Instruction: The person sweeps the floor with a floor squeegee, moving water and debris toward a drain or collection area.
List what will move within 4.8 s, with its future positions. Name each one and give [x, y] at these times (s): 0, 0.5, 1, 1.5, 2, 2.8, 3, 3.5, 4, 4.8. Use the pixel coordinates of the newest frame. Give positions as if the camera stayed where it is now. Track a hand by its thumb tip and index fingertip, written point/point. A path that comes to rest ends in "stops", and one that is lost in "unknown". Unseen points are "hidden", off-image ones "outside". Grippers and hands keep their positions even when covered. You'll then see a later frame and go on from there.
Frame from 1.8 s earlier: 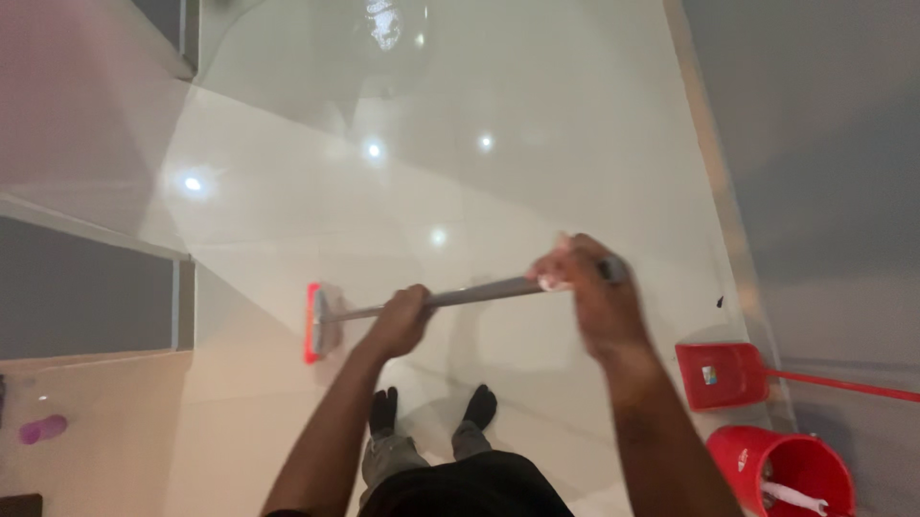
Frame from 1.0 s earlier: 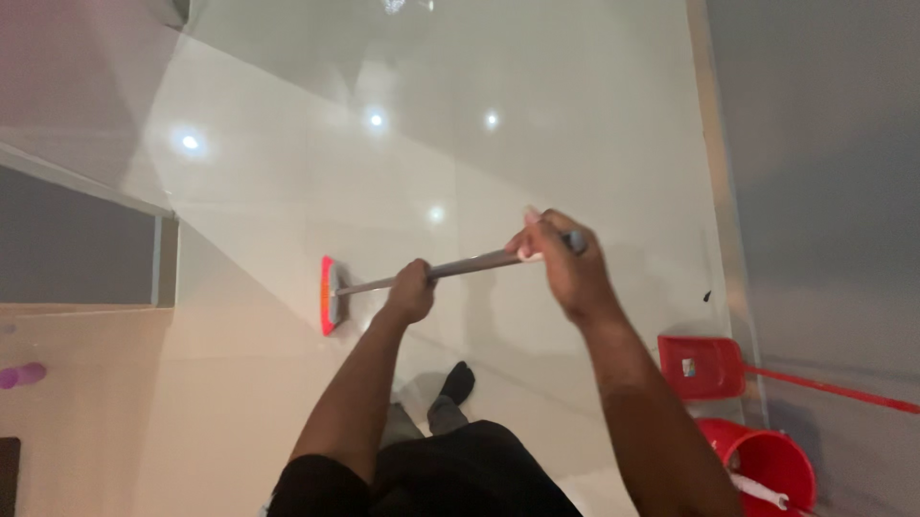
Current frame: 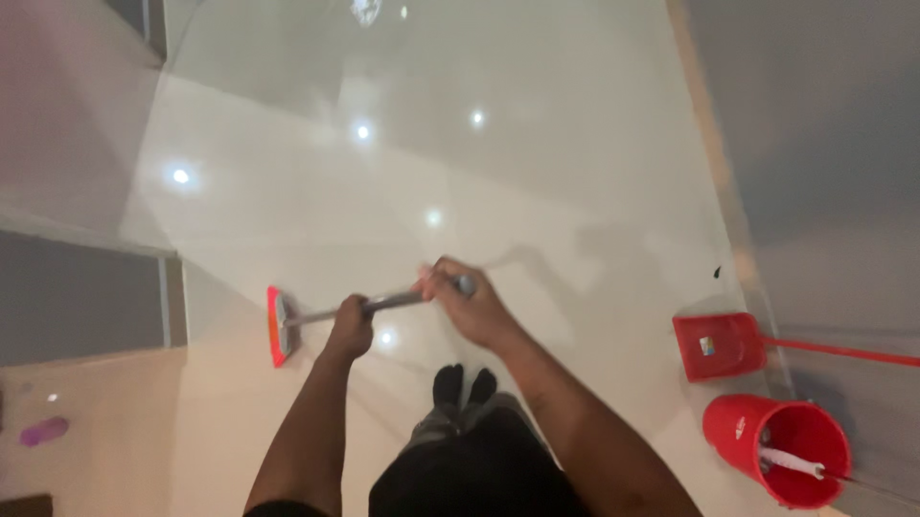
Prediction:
long-handled floor squeegee with red head: [378, 303] [487, 272] [449, 273] [484, 267] [605, 247] [527, 268] [583, 255] [661, 246] [580, 239] [714, 219]
left hand: [369, 308]/[363, 297] [479, 280]/[470, 275] [436, 281]/[427, 279] [469, 281]/[460, 278] [581, 257]/[570, 259] [502, 277]/[494, 272] [552, 270]/[544, 266] [623, 267]/[610, 260] [532, 258]/[525, 252] [638, 247]/[627, 244]
right hand: [419, 274]/[427, 304] [591, 203]/[588, 239] [560, 230]/[556, 258] [574, 213]/[578, 244] [748, 169]/[761, 207] [623, 211]/[624, 244] [698, 184]/[699, 218] [876, 149]/[874, 198] [721, 162]/[730, 200] outside

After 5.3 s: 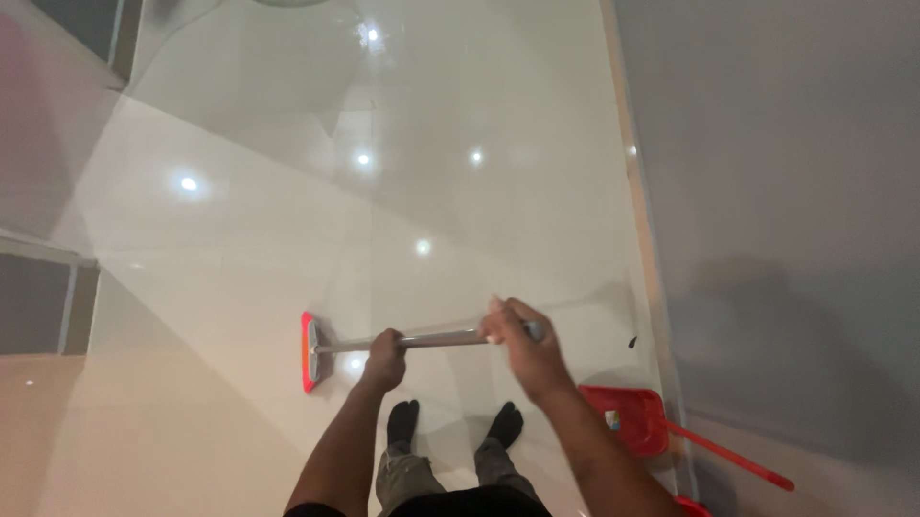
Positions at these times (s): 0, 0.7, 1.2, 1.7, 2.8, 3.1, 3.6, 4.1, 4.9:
long-handled floor squeegee with red head: [420, 340] [571, 326] [433, 333] [477, 330] [518, 307] [581, 299] [514, 293] [513, 297] [582, 289]
left hand: [405, 340]/[401, 335] [534, 332]/[528, 328] [416, 336]/[410, 330] [459, 338]/[453, 334] [491, 317]/[485, 310] [544, 309]/[538, 304] [481, 309]/[478, 303] [488, 308]/[483, 304] [542, 307]/[539, 297]
right hand: [495, 302]/[496, 336] [723, 266]/[725, 309] [519, 295]/[515, 324] [569, 275]/[569, 316] [625, 251]/[621, 291] [715, 243]/[711, 289] [644, 235]/[645, 272] [617, 234]/[615, 271] [733, 213]/[726, 247]

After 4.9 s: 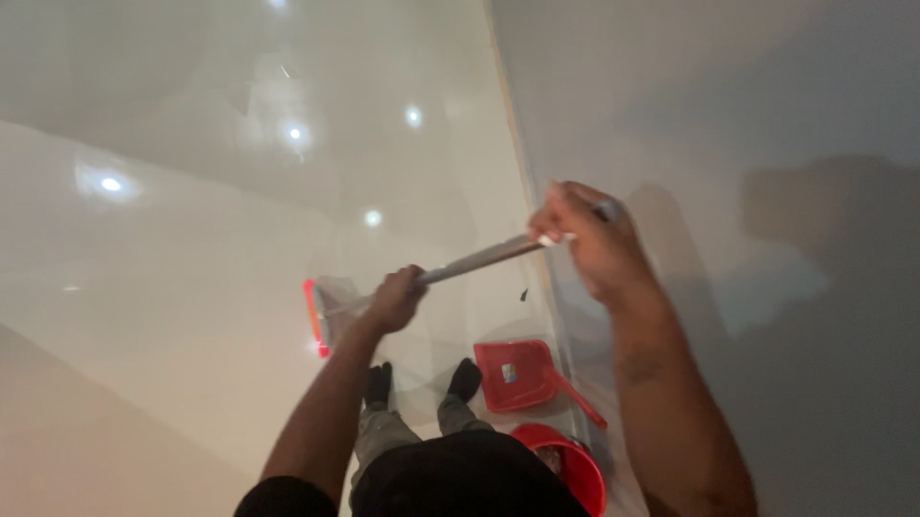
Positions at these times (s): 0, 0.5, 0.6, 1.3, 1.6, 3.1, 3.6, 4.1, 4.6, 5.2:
long-handled floor squeegee with red head: [446, 271] [425, 272] [448, 270] [527, 269] [516, 245] [482, 263] [428, 276] [371, 302] [388, 273] [291, 296]
left hand: [425, 288]/[422, 278] [409, 281]/[406, 274] [433, 279]/[428, 273] [501, 282]/[495, 273] [524, 264]/[515, 247] [415, 203]/[423, 231] [345, 239]/[358, 282] [234, 305]/[260, 313] [252, 228]/[276, 260] [11, 251]/[52, 286]
right hand: [557, 188]/[554, 224] [505, 205]/[508, 243] [540, 197]/[537, 237] [666, 259]/[651, 230] [584, 265]/[583, 254] [487, 275]/[494, 266] [440, 275]/[448, 275] [410, 295]/[415, 282] [425, 279]/[434, 267] [338, 297]/[347, 289]

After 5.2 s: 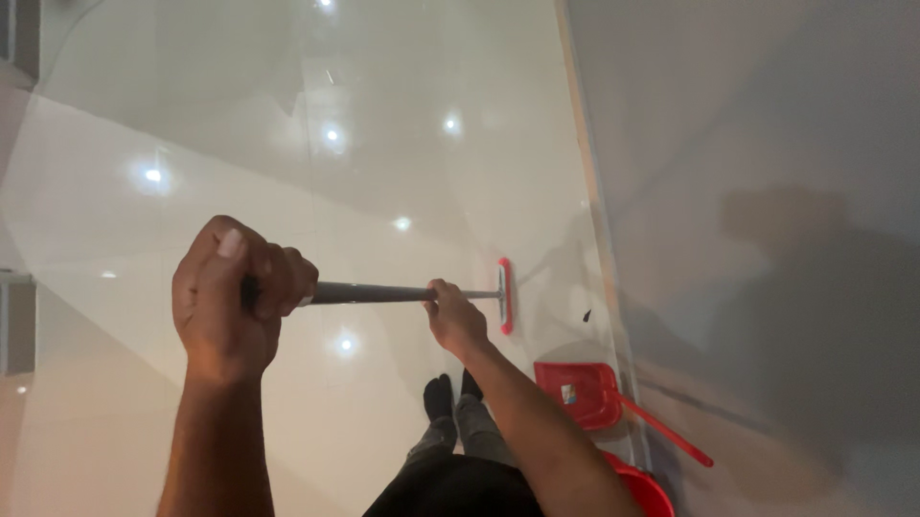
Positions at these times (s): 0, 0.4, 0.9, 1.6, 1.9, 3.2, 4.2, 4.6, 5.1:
long-handled floor squeegee with red head: [402, 294] [496, 288] [467, 283] [409, 297] [460, 294] [398, 291] [359, 297] [321, 290] [209, 303]
left hand: [230, 236]/[256, 269] [396, 230]/[405, 250] [387, 236]/[397, 257] [261, 258]/[282, 280] [374, 239]/[386, 263] [283, 246]/[289, 279] [210, 245]/[227, 276] [152, 221]/[172, 256] outside
right hand: [425, 300]/[432, 293] [510, 295]/[517, 286] [482, 291]/[488, 281] [446, 305]/[453, 291] [482, 303]/[489, 294] [432, 300]/[444, 280] [404, 301]/[411, 294] [361, 298]/[371, 292] [294, 307]/[301, 293]

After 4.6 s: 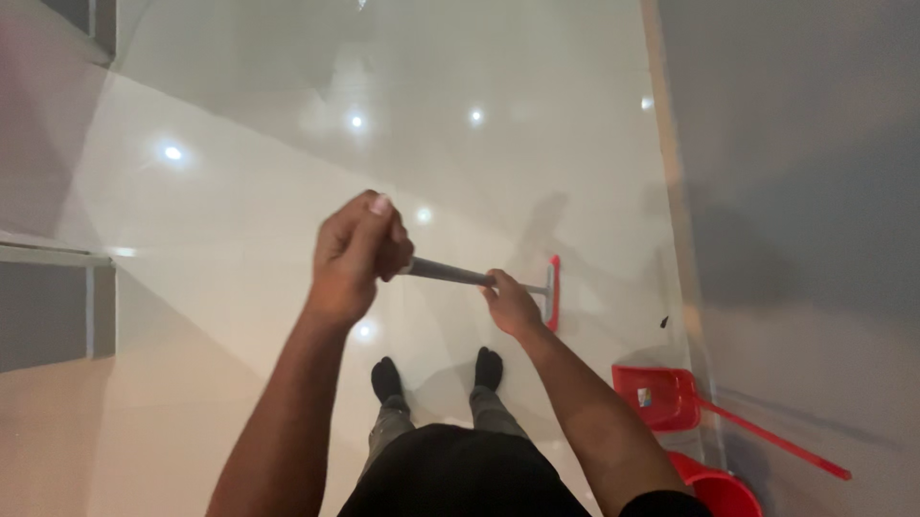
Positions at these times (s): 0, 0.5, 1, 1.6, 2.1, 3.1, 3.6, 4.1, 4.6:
long-handled floor squeegee with red head: [471, 277] [383, 285] [468, 278] [330, 282] [437, 282] [315, 291] [388, 267] [185, 270] [316, 266]
left hand: [376, 198]/[388, 237] [173, 228]/[218, 261] [390, 217]/[401, 246] [159, 207]/[194, 238] [326, 234]/[335, 255] [68, 248]/[106, 267] [279, 212]/[294, 235] outside [159, 215]/[170, 238]
right hand: [478, 286]/[485, 280] [422, 291]/[427, 277] [488, 288]/[495, 283] [375, 294]/[383, 283] [473, 292]/[479, 285] [368, 299]/[374, 294] [423, 277]/[428, 273] [265, 284]/[281, 280] [373, 278]/[379, 271]

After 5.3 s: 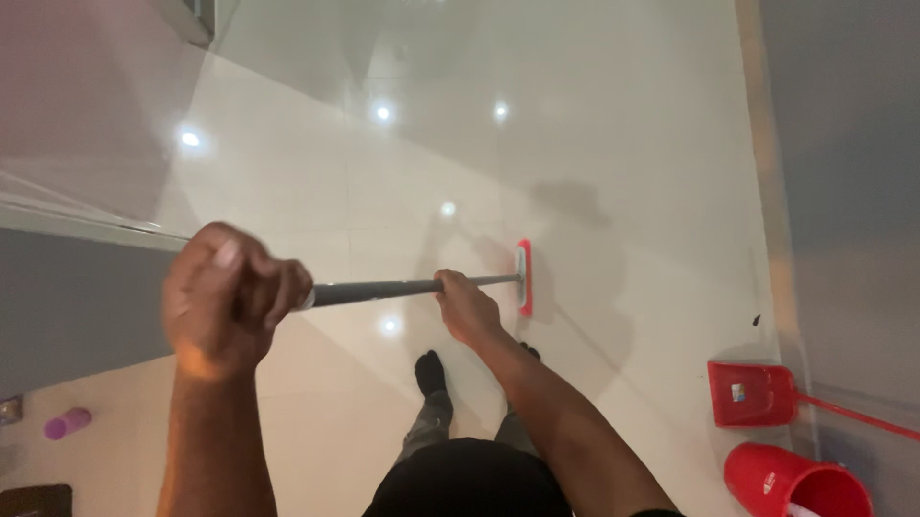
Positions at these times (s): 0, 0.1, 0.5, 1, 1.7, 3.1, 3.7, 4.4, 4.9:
long-handled floor squeegee with red head: [402, 289] [406, 289] [512, 285] [397, 278] [483, 273] [424, 291] [295, 304] [329, 284] [165, 300]
left hand: [229, 249]/[260, 273] [217, 258]/[251, 283] [446, 245]/[454, 270] [260, 210]/[282, 240] [388, 229]/[403, 252] [324, 245]/[338, 268] [34, 276]/[78, 282] [179, 227]/[206, 249] outside
right hand: [436, 291]/[439, 280] [442, 291]/[443, 284] [529, 290]/[532, 284] [425, 286]/[430, 276] [502, 281]/[505, 270] [455, 296]/[459, 291] [356, 305]/[363, 294] [382, 288]/[389, 290] [267, 302]/[277, 291]

